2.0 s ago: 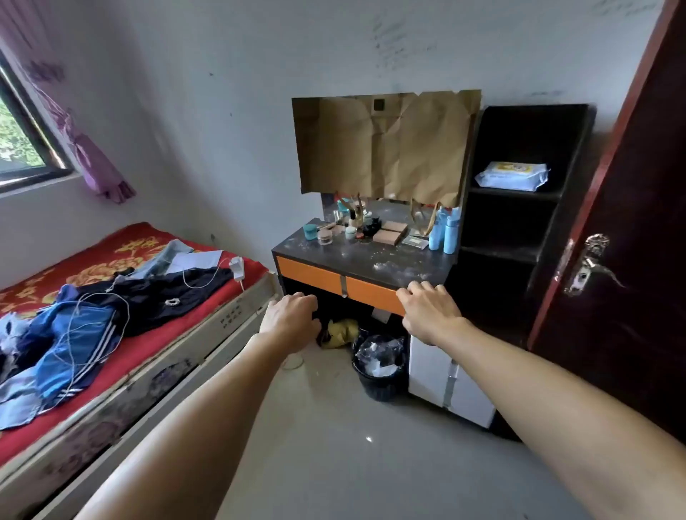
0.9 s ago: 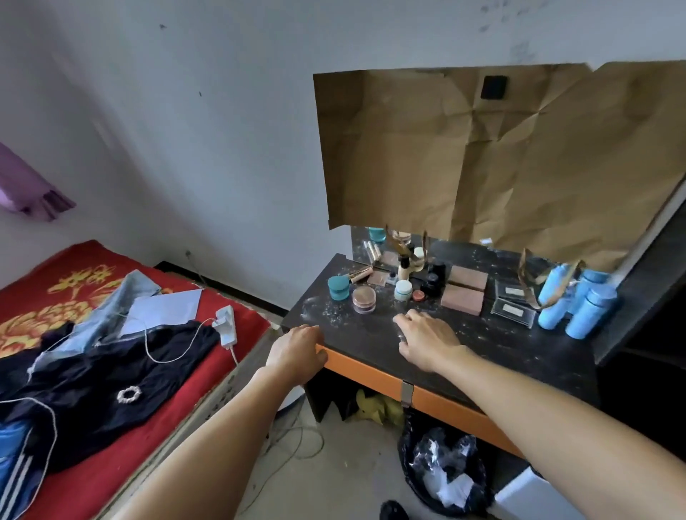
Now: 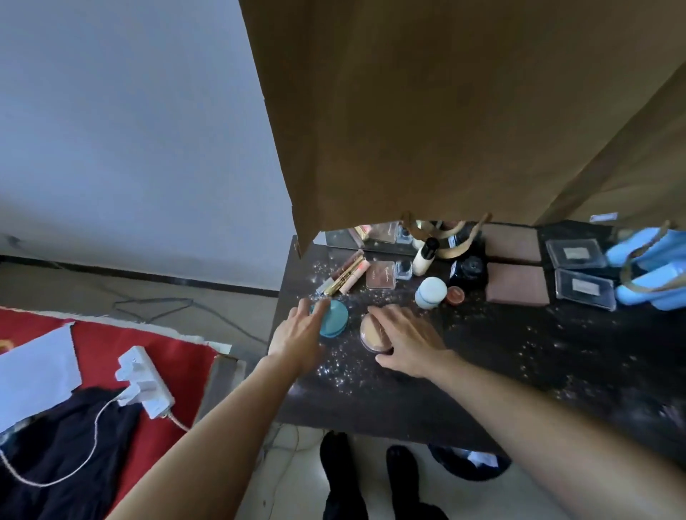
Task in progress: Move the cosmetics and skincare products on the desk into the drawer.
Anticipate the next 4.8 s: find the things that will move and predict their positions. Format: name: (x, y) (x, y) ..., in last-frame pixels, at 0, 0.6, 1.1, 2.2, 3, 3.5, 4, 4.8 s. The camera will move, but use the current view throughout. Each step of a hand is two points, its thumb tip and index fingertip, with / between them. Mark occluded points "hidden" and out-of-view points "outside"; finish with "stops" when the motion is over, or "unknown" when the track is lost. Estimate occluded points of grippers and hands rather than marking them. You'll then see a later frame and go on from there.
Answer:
teal jar: (332, 318) (377, 334) (669, 461) outside outside outside stops
clear jar with rose-gold lid: (375, 333) (447, 352) outside outside outside stops
left hand: (321, 346)/(327, 297) (377, 352)/(376, 311) outside/(674, 440) outside outside outside (589, 434)/(569, 408) (352, 291)/(343, 276)
right hand: (378, 356)/(371, 307) (442, 376)/(454, 330) outside outside outside outside outside/(678, 370) (436, 297)/(429, 287)

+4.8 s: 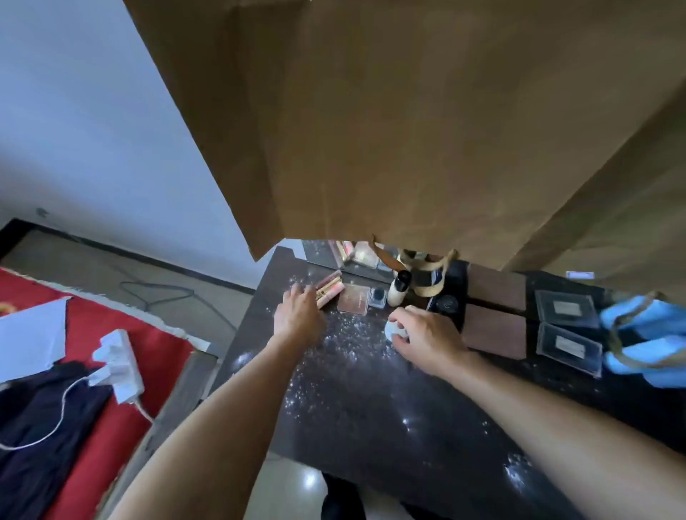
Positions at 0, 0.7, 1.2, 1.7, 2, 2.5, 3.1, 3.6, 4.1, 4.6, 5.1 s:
bunch of slim makeup tubes: (327, 288) (318, 293) (311, 297) (419, 359) (621, 482) outside (678, 444) (666, 431) (652, 410) (683, 428) (683, 428)
small pink blush compact: (354, 299) (350, 301) (347, 302) (507, 401) outside outside outside outside outside outside outside

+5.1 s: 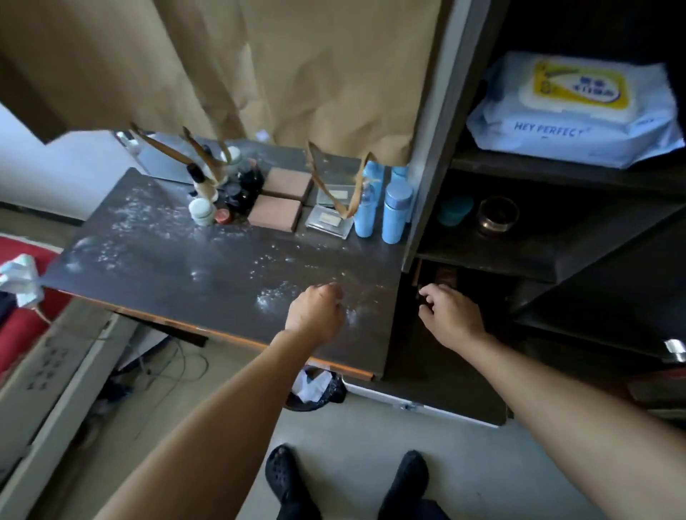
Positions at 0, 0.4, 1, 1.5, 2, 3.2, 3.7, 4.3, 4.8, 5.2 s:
beige foundation bottle with black cap: (202, 182) (202, 182) (202, 182) (202, 179) (206, 190) (419, 317) (550, 271) (542, 219) stops
small square glass bottle: (192, 196) (192, 196) (192, 196) (192, 196) (194, 195) (336, 271) (465, 257) (476, 236) stops
left hand: (336, 304)/(342, 293) (162, 294)/(169, 289) (136, 242)/(148, 238) (153, 209)/(158, 211) (195, 203)/(204, 188) (337, 280)/(338, 270) (466, 260)/(468, 242) (464, 245)/(478, 217) (445, 270)/(451, 254) (318, 298)/(319, 288)
right hand: (422, 305)/(420, 293) (279, 277)/(282, 262) (206, 222)/(212, 215) (186, 178)/(201, 182) (194, 188)/(205, 183) (408, 308)/(425, 312) (533, 269)/(551, 268) (529, 219)/(547, 220) (519, 255)/(534, 243) (406, 278)/(410, 263)

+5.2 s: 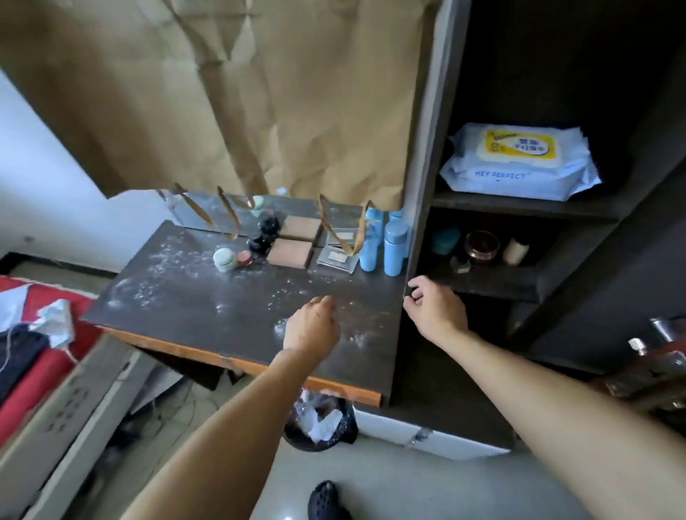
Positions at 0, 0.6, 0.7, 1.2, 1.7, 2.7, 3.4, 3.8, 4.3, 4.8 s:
white cream jar: (225, 259) (225, 259) (225, 259) (230, 261) (228, 260) (443, 285) (447, 264) (442, 267) stops
small coral-red pot: (244, 257) (244, 257) (244, 257) (244, 257) (254, 261) (503, 296) (496, 278) stops
left hand: (332, 315)/(333, 308) (202, 290)/(206, 282) (195, 284)/(199, 274) (224, 267)/(226, 247) (226, 266)/(223, 250) (442, 297)/(439, 269) (440, 281)/(444, 252) (360, 310)/(361, 299) (234, 293)/(237, 285) (237, 251)/(249, 239)
right hand: (406, 297)/(409, 286) (268, 269)/(272, 262) (256, 265)/(261, 260) (241, 259)/(241, 247) (243, 261)/(256, 256) (486, 299)/(502, 295) (490, 284)/(503, 268) (418, 315)/(421, 308) (298, 281)/(301, 276) (279, 256)/(290, 245)

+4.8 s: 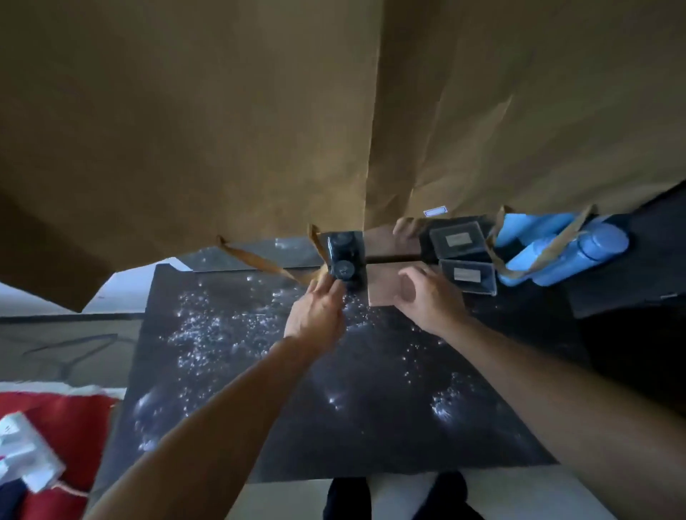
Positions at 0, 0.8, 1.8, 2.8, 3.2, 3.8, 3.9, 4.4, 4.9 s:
black glass bottle: (344, 273) (346, 288) (659, 422) (600, 341) (603, 337) (614, 318) stops
flat pink box: (391, 283) (393, 296) outside (621, 305) (630, 304) stops
left hand: (336, 312)/(343, 284) (344, 303)/(341, 274) (661, 446)/(653, 404) (594, 349)/(592, 322) (596, 345)/(587, 320) (630, 346)/(618, 330) (649, 357)/(638, 342) (552, 403)/(537, 388) (456, 319)/(447, 317)
right hand: (396, 299)/(402, 276) (386, 305)/(409, 277) outside (628, 322)/(636, 307) (640, 331)/(617, 316) (653, 351)/(639, 332) (667, 358)/(650, 342) (625, 376)/(608, 360) (533, 298)/(541, 275)

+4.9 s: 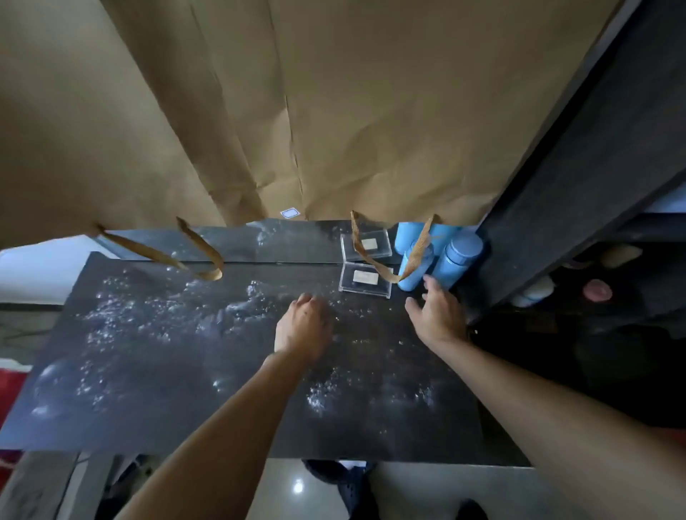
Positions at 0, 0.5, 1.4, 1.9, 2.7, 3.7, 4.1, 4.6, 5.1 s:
clear plastic case with label: (366, 280) (368, 280) (379, 315) (506, 382) (476, 362) hidden hidden hidden (513, 378)
blue pump bottle: (415, 267) (412, 263) (458, 323) (602, 384) (528, 344) (537, 345) stops
blue bottle with wide cap: (456, 259) (456, 259) (456, 259) (456, 259) (456, 259) (456, 259) (457, 258) (454, 293) (600, 389)
left hand: (328, 313)/(327, 312) (363, 290)/(363, 270) (375, 321)/(365, 318) (519, 384)/(504, 389) (486, 370)/(467, 363) (419, 364)/(413, 355) (363, 319)/(361, 315) (364, 338)/(361, 331) (495, 428)/(490, 415)
right hand: (407, 299)/(422, 279) (397, 277)/(421, 266) (439, 334)/(466, 315) (582, 398)/(602, 376) (515, 356)/(529, 335) (472, 357)/(472, 336) (428, 271)/(469, 265) (429, 298)/(456, 295) (572, 399)/(593, 385)

